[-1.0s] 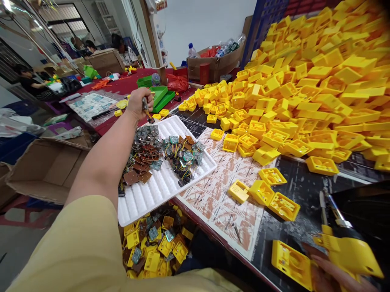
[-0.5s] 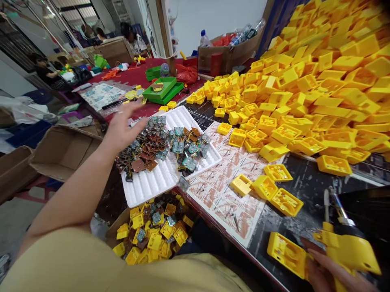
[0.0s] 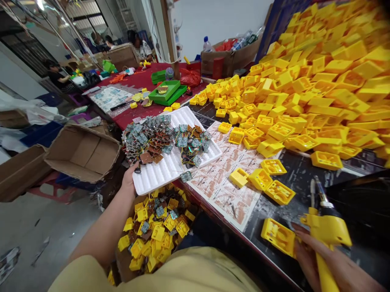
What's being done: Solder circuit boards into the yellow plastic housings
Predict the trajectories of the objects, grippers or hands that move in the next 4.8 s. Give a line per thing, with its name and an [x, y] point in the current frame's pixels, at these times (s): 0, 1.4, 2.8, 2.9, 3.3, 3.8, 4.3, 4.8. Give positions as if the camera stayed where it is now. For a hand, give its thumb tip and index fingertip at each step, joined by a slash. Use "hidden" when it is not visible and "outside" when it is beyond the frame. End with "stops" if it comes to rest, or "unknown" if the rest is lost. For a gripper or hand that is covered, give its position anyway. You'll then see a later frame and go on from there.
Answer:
yellow soldering gun: [324, 235] [353, 257] hidden hidden hidden hidden outside outside
white foam tray of circuit boards: [171, 148] [181, 133] stops
left hand: [144, 162]/[149, 163] [207, 147]/[204, 147] [245, 207]/[241, 204] [245, 208]/[242, 203] [241, 217]/[237, 208] [252, 210]/[248, 213] [262, 213]/[256, 215] [262, 211]/[257, 212]
right hand: [294, 245]/[296, 226] [301, 272]/[318, 253] unknown

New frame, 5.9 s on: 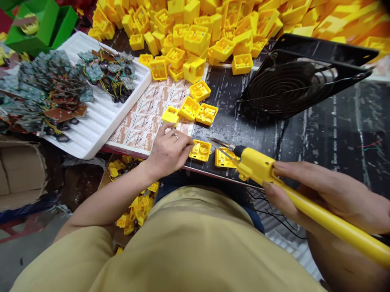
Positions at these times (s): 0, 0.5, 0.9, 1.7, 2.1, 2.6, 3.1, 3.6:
yellow soldering gun: [249, 181] [251, 184] [253, 186] [281, 169] [296, 160] [261, 147] [241, 147] [236, 147]
yellow plastic housing: [225, 158] [225, 158] [225, 158] [225, 158] [225, 158] [225, 158] [212, 156] [209, 155]
left hand: [191, 144]/[190, 146] [189, 149]/[187, 151] [187, 152]/[186, 154] [188, 153]/[186, 155] [187, 153]/[186, 156] [197, 167]/[208, 142] [120, 111]/[126, 109] [90, 36]/[103, 55]

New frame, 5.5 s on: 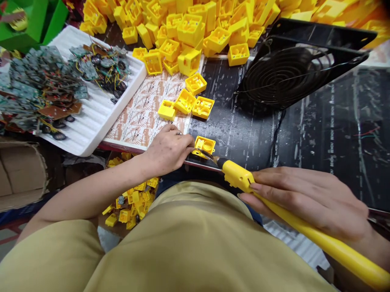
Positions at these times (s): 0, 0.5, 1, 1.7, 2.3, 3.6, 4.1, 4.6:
yellow soldering gun: [253, 187] [277, 185] [269, 178] [268, 181] [252, 185] [265, 175] [252, 177] [274, 168]
left hand: [193, 146]/[189, 148] [193, 146]/[188, 147] [193, 145]/[190, 146] [191, 147]/[190, 150] [190, 148]/[189, 152] [194, 139]/[196, 140] [195, 137]/[193, 142] [194, 137]/[193, 144]
right hand: [244, 192]/[254, 193] [262, 195]/[269, 193] [265, 186]/[264, 166] [267, 194]/[266, 174] [247, 195]/[254, 194] [263, 183]/[264, 167] [244, 186]/[254, 189] [266, 178]/[273, 176]

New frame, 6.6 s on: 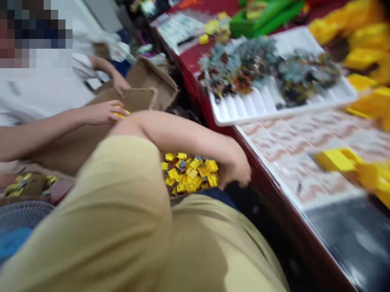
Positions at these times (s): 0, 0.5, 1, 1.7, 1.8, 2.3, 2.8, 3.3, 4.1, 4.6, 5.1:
yellow plastic housing: [338, 159] [338, 159] [338, 159] [338, 159] [338, 159] [338, 159] [354, 157] [368, 208] outside outside outside

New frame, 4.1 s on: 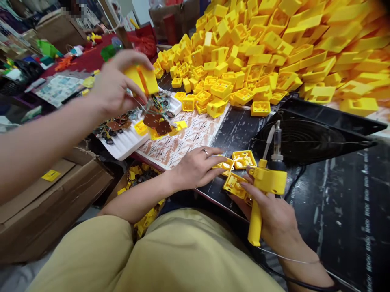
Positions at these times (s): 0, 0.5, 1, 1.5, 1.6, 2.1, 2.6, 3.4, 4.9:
yellow soldering gun: [264, 189] [264, 187] [263, 185] [260, 187] [260, 185] [268, 188] [263, 169] [257, 182] hidden
yellow plastic housing: [236, 186] [237, 184] [237, 183] [237, 184] [236, 183] [239, 187] [245, 184] [244, 183] hidden
yellow plastic housing: hidden hidden [250, 195] [250, 196] [248, 195] [254, 201] [258, 201] [266, 201] [266, 201]
small green circuit board with speaker: hidden hidden hidden hidden hidden [205, 121] [181, 169] [180, 166] hidden
left hand: [225, 172]/[227, 162] [216, 185]/[217, 182] [193, 148]/[193, 147] [172, 93]/[170, 86] [170, 94]/[167, 87] [199, 121]/[205, 109] [184, 170]/[187, 157] [186, 161]/[188, 162] unknown
right hand: [238, 193]/[240, 181] [239, 192]/[243, 180] [238, 191]/[245, 178] [238, 190]/[240, 179] [238, 189]/[240, 179] [235, 194]/[241, 181] [232, 188]/[236, 173] [227, 191]/[229, 183] unknown

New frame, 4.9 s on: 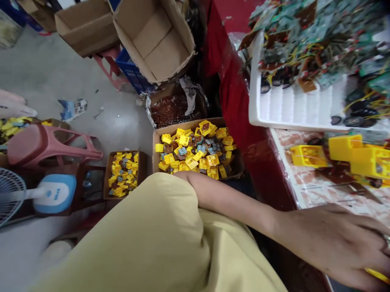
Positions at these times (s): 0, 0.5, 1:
small green circuit board with speaker: hidden [316, 213] [334, 230]

